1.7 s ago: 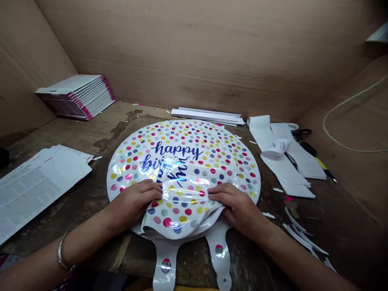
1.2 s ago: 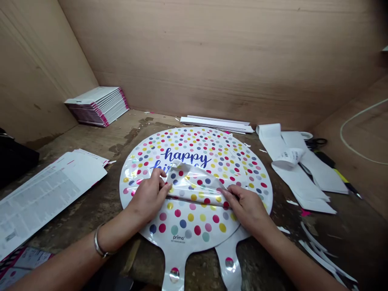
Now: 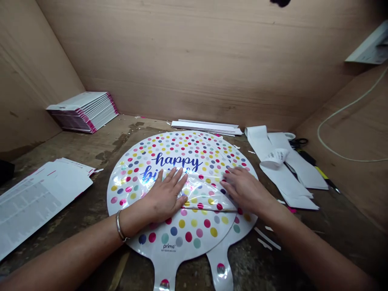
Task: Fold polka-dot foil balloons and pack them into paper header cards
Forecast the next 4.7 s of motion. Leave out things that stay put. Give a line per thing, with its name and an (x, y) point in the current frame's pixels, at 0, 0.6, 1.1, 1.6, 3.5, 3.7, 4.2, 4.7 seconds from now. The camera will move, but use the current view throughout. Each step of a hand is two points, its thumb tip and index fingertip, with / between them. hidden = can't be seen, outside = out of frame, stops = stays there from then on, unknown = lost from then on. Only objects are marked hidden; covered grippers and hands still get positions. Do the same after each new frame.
polka-dot foil balloon: (201, 194) (198, 199) (189, 210) (190, 186) hidden (253, 191) (204, 198) (228, 206)
white printed paper card sleeve: (38, 202) (38, 202) (38, 202) (38, 202) (154, 204) (180, 215) (174, 207) (173, 205)
left hand: (187, 197)/(189, 177) (180, 202)/(189, 196) (170, 211)/(178, 211) (174, 192)/(171, 192) (160, 222)/(172, 202) (185, 258)/(196, 199) (186, 244)/(185, 180) (183, 235)/(188, 180)
right hand: (219, 183)/(219, 179) (203, 181)/(203, 188) (205, 215)/(193, 209) (205, 198)/(205, 195) unknown

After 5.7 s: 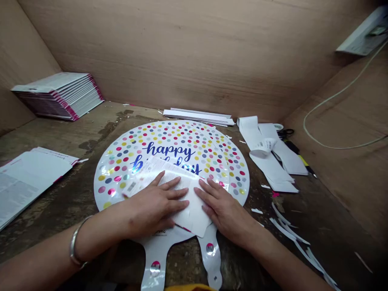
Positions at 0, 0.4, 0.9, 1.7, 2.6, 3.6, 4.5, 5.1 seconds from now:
white printed paper card sleeve: (170, 194) (184, 187) (186, 186) (189, 186) (190, 185) hidden (189, 188) (188, 186)
white adhesive backing strip: hidden hidden hidden hidden (253, 212) (270, 221) hidden hidden
left hand: (173, 222)/(191, 202) (177, 218)/(181, 195) (173, 213)/(179, 191) stops
right hand: (209, 205)/(198, 190) (195, 204)/(192, 206) (184, 202)/(179, 202) (192, 202)/(187, 206) (234, 211)/(233, 216) (247, 217)/(250, 224) unknown

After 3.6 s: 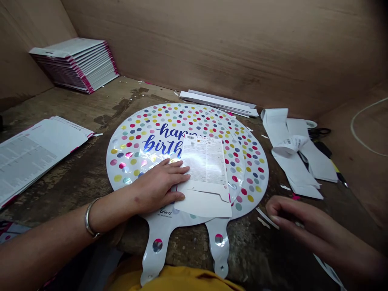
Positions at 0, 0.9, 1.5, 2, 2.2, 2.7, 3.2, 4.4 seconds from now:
white printed paper card sleeve: hidden (204, 176) (209, 177) (212, 178) (211, 178) (208, 177) (207, 173) (199, 168)

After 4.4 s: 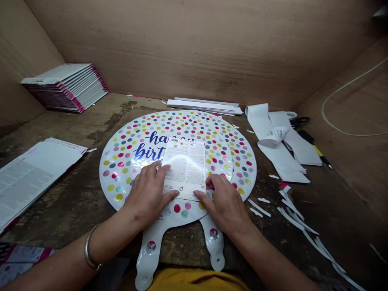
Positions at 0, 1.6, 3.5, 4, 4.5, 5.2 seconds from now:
polka-dot foil balloon: (159, 154) (159, 154) (159, 154) (181, 151) (184, 154) (183, 155)
white printed paper card sleeve: (184, 168) (195, 171) (56, 63) (53, 68) stops
left hand: (175, 188)/(169, 167) (199, 193)/(194, 178) (72, 83)/(65, 69) (171, 186)/(177, 165) (168, 220)/(178, 205) (174, 199)/(173, 197)
right hand: (199, 189)/(207, 186) (225, 201)/(224, 184) unknown

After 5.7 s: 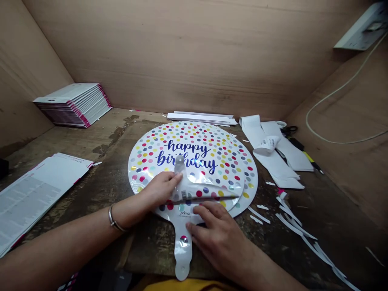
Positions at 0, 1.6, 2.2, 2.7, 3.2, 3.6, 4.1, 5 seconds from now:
polka-dot foil balloon: (187, 162) (231, 91) (208, 136) (191, 168) (191, 165) (191, 159) (191, 150) (187, 157)
left hand: (183, 174)/(181, 187) (188, 162)/(194, 146) (198, 152)/(201, 138) (148, 179)/(158, 178) (150, 184)/(160, 176) (143, 175)/(154, 172) (153, 149)/(147, 156) (141, 151)/(137, 152)
right hand: (199, 232)/(190, 227) (252, 83)/(248, 81) unknown

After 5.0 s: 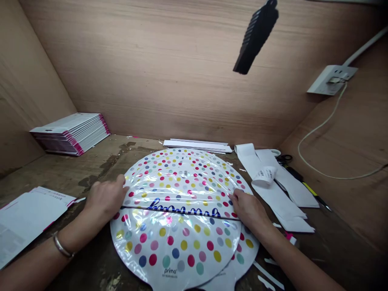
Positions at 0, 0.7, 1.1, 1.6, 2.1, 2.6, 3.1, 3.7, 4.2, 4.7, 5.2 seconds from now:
polka-dot foil balloon: (182, 188) (182, 190) (183, 191) (181, 189) (203, 233) (185, 248) (177, 241) (179, 207) (174, 202) (183, 203) (183, 201)
left hand: (131, 185)/(127, 184) (185, 236)/(191, 212) (136, 227)/(132, 202) (189, 222)/(191, 210) (169, 225)/(181, 218) (148, 254)/(168, 233) unknown
right hand: (231, 193)/(234, 200) (249, 229)/(245, 210) (222, 228)/(214, 211) (227, 211)/(213, 202) outside/(202, 241) (240, 243)/(220, 220) (228, 243)/(212, 215) (214, 203)/(212, 213) (208, 198)/(213, 208) (214, 199)/(217, 202) (202, 201)/(200, 188)

